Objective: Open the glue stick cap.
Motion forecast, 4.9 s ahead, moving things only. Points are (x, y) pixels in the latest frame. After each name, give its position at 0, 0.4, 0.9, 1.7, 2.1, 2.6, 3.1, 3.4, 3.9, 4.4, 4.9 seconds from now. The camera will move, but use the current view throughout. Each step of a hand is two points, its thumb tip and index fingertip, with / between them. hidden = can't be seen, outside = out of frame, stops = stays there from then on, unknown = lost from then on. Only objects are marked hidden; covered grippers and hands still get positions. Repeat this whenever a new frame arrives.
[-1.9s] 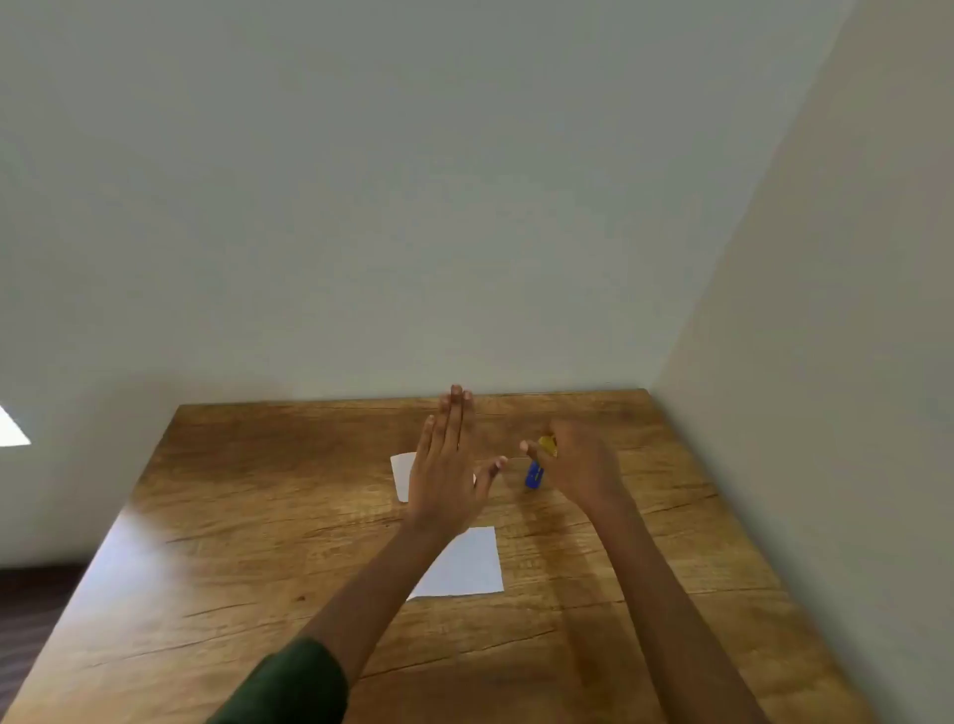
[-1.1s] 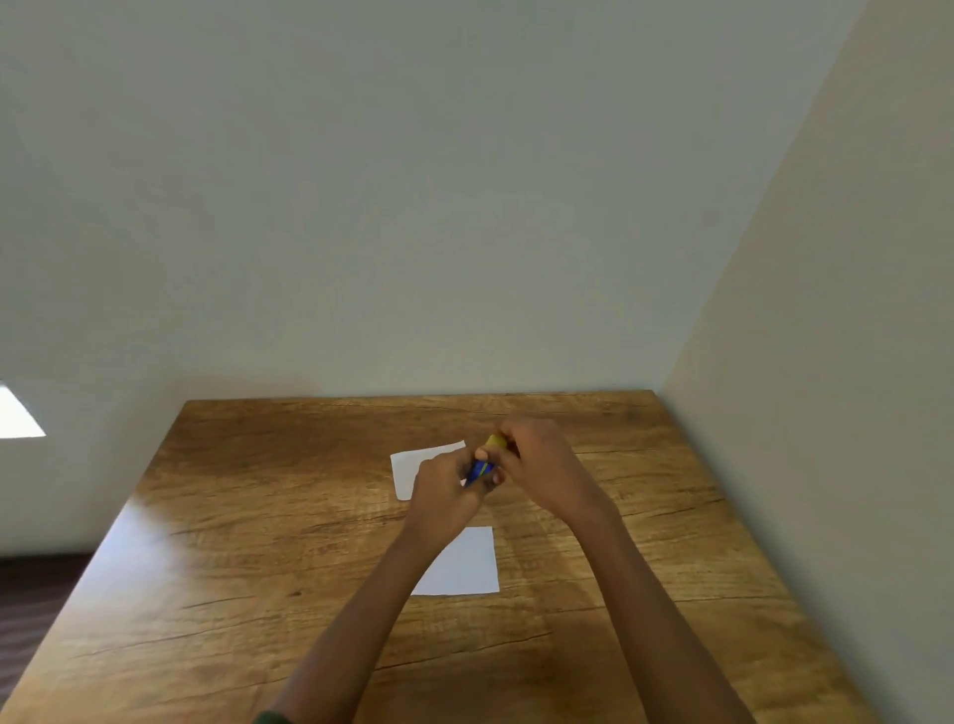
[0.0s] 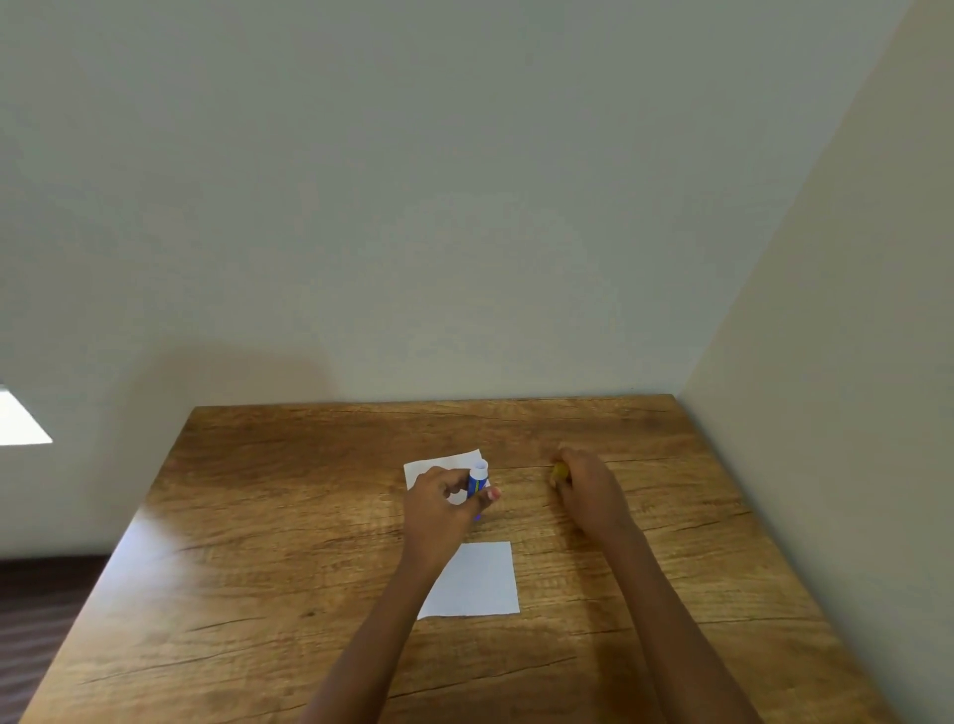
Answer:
blue glue stick: (477, 487) (488, 474) (509, 454) (522, 448) (523, 446) (519, 441) (527, 435) stops
left hand: (492, 484)/(478, 474) (506, 463)/(493, 466) (523, 445)/(519, 453) (533, 440)/(531, 440) (536, 437)/(535, 438) (530, 433)/(530, 433) (537, 429)/(532, 433) (538, 431)/(537, 434) stops
right hand: (557, 475)/(553, 457) (508, 469)/(514, 448) (525, 476)/(514, 477) (537, 471)/(532, 465) (542, 462)/(527, 466) (537, 460)/(528, 459) (535, 461)/(529, 460) (543, 451)/(523, 464) (544, 455)/(531, 459) (540, 454)/(525, 463) (549, 446)/(524, 468)

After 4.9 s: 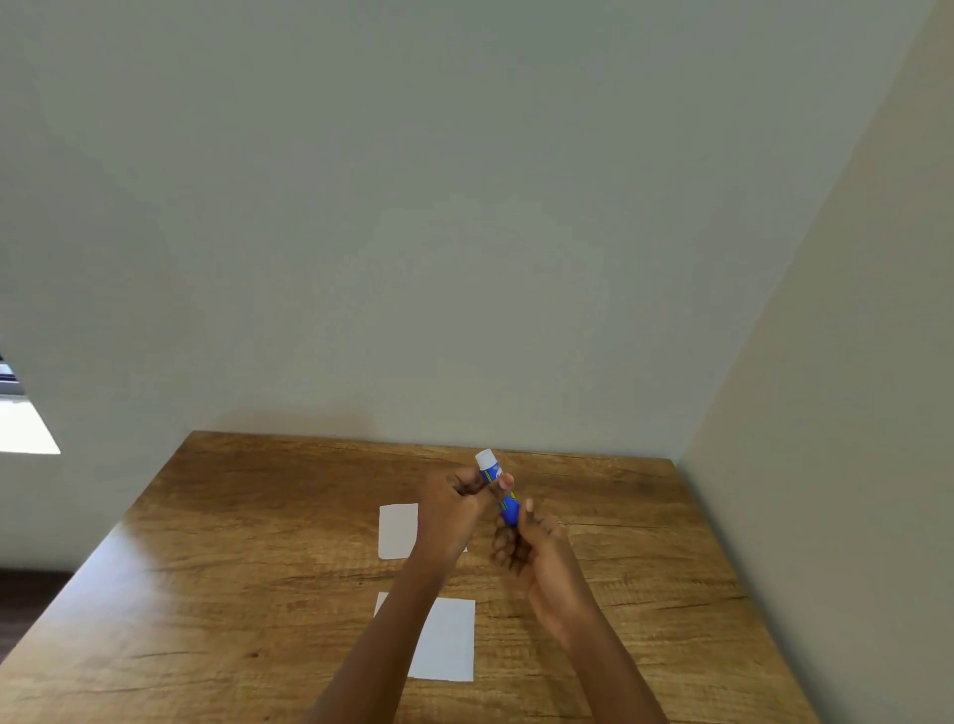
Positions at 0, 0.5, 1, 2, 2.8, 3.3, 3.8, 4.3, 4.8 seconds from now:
blue glue stick: (499, 488) (498, 489) (499, 483) (499, 430) (490, 400) (482, 423) (470, 452) (465, 468) (472, 472)
left hand: (512, 478)/(510, 480) (512, 479)/(509, 485) (510, 475)/(512, 481) (509, 418)/(512, 429) (499, 387)/(503, 391) (492, 415)/(496, 422) (481, 441)/(482, 448) (472, 460)/(476, 467) (451, 495)/(441, 465)
right hand: (519, 499)/(491, 520) (519, 501)/(492, 517) (507, 506)/(497, 512) (510, 450)/(500, 455) (510, 415)/(494, 418) (493, 439)/(482, 442) (490, 460)/(462, 497) (495, 469)/(465, 504) (478, 484)/(477, 466)

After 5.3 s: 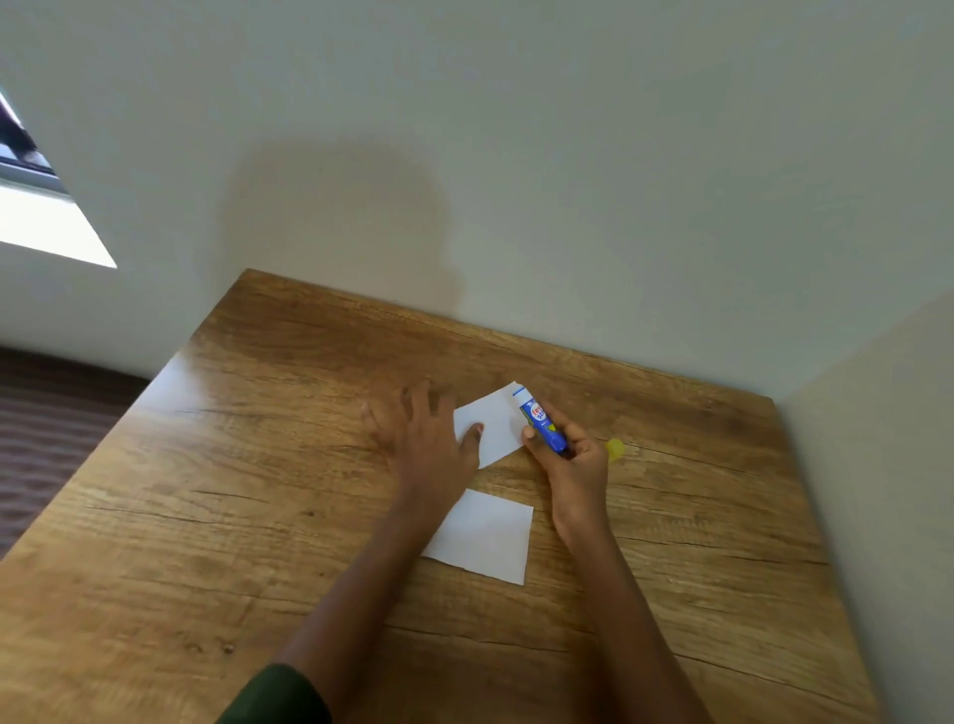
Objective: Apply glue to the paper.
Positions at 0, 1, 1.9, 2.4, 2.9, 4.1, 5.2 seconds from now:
blue glue stick: (541, 421) (487, 414) (491, 415) (516, 405) (542, 396) (566, 420) (519, 466)
left hand: (476, 424)/(451, 392) (467, 437)/(439, 378) (466, 436)/(444, 382) (465, 437)/(444, 383) (466, 439)/(453, 387) (460, 433)/(484, 409) (461, 436)/(484, 412)
right hand: (525, 427)/(544, 402) (478, 413)/(479, 404) (480, 417)/(482, 407) (504, 407)/(511, 404) (531, 398)/(548, 414) (552, 419)/(572, 434) (506, 469)/(510, 461)

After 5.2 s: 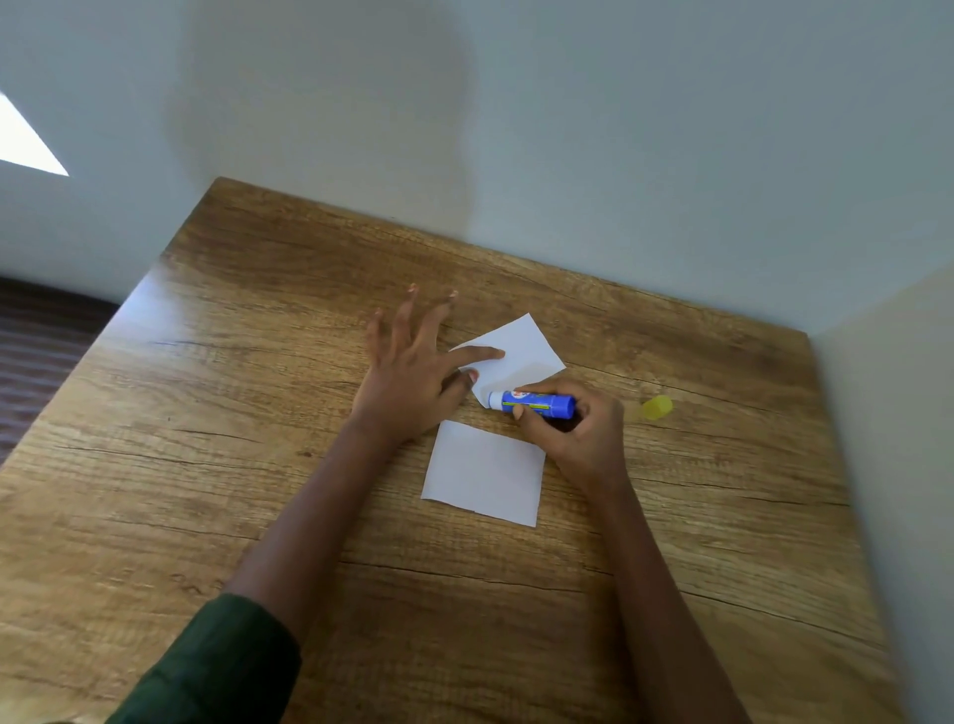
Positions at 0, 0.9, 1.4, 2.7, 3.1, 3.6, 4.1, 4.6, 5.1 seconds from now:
blue glue stick: (532, 403) (557, 392) (589, 382) (625, 377) (587, 396) (563, 414) (566, 412) (593, 402) (610, 399)
white paper piece: (508, 360) (508, 360) (508, 360) (515, 364) stops
left hand: (469, 370)/(494, 344) (469, 370)/(493, 345) (471, 371)/(493, 345) (516, 373)/(551, 290) (550, 371)/(538, 267) (534, 382)/(501, 280) (532, 382)/(499, 291) stops
right hand: (519, 406)/(522, 397) (540, 392)/(550, 388) (572, 376)/(588, 395) (612, 372)/(630, 377) (579, 393)/(585, 401) (549, 413)/(555, 418) (550, 408)/(557, 410) (579, 396)/(593, 417) (593, 383)/(607, 413)

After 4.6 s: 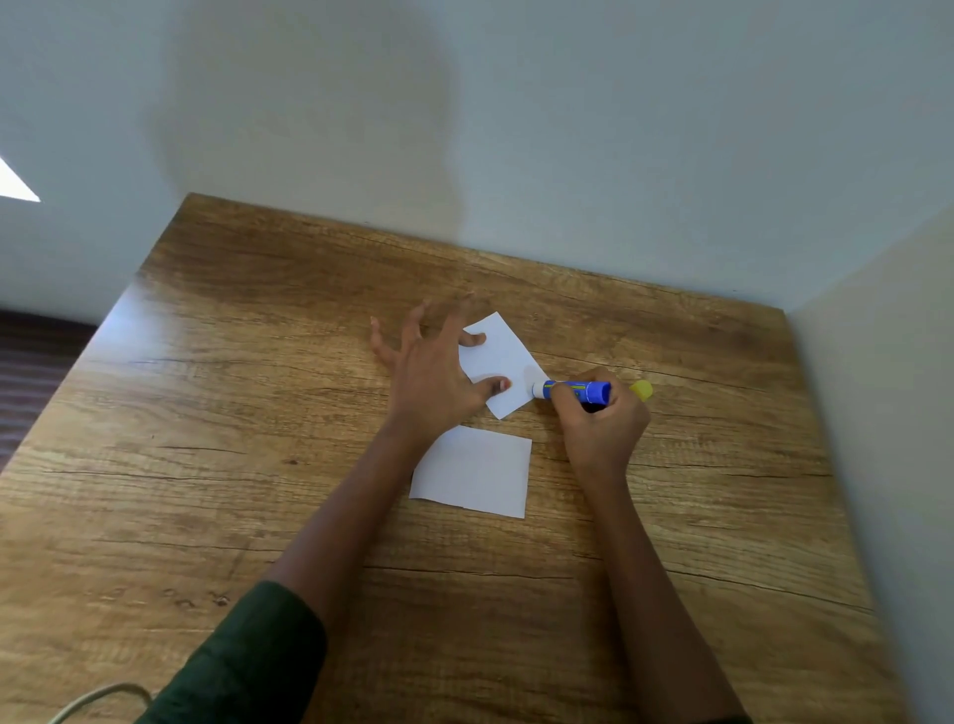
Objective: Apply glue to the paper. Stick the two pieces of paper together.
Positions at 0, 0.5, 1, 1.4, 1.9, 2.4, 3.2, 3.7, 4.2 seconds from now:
blue glue stick: (572, 391) (589, 386) (632, 323) (631, 294) (606, 308) stops
left hand: (509, 375)/(476, 292) (510, 374)/(477, 292) (512, 375)/(478, 295) (512, 376)/(480, 297) (511, 376)/(487, 300) (517, 373)/(485, 299) (473, 345)/(455, 283) (480, 358)/(470, 331) (479, 353)/(466, 329)
right hand: (558, 385)/(574, 405) (572, 372)/(587, 400) (623, 328)/(638, 316) (618, 301)/(634, 293) (599, 324)/(633, 289) (525, 361)/(564, 347) (537, 368)/(581, 312) (519, 394)/(573, 356) (484, 470)/(515, 427)

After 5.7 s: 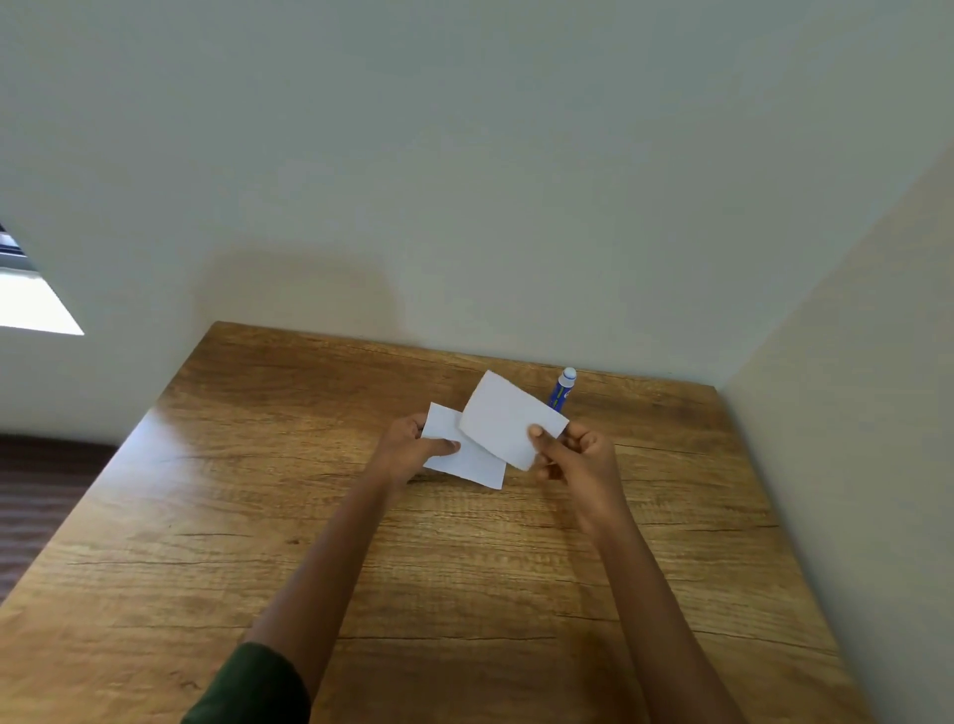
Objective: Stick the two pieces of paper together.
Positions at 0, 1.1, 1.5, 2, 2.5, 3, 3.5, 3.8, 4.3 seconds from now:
white paper piece: (461, 451) (464, 482) (466, 486) (467, 490) (471, 491) (464, 446) (479, 435) (495, 428) (490, 432)
white paper piece: (511, 421) (471, 454) (472, 453) (468, 458) (467, 458) (465, 444) (479, 433) (496, 427) (491, 430)
left hand: (460, 440)/(452, 419) (427, 437)/(449, 439) (430, 437)/(443, 438) (430, 435)/(446, 438) (439, 447)/(447, 440) (433, 441)/(444, 434) (423, 420)/(445, 425) (416, 433)/(432, 433) (479, 453)/(464, 433)
right hand: (533, 429)/(535, 424) (492, 450)/(490, 441) (493, 448)/(493, 435) (492, 451)/(495, 440) (489, 449)/(496, 436) (507, 442)/(519, 427) (503, 455)/(536, 418) (522, 449)/(552, 415) (520, 449)/(548, 417)

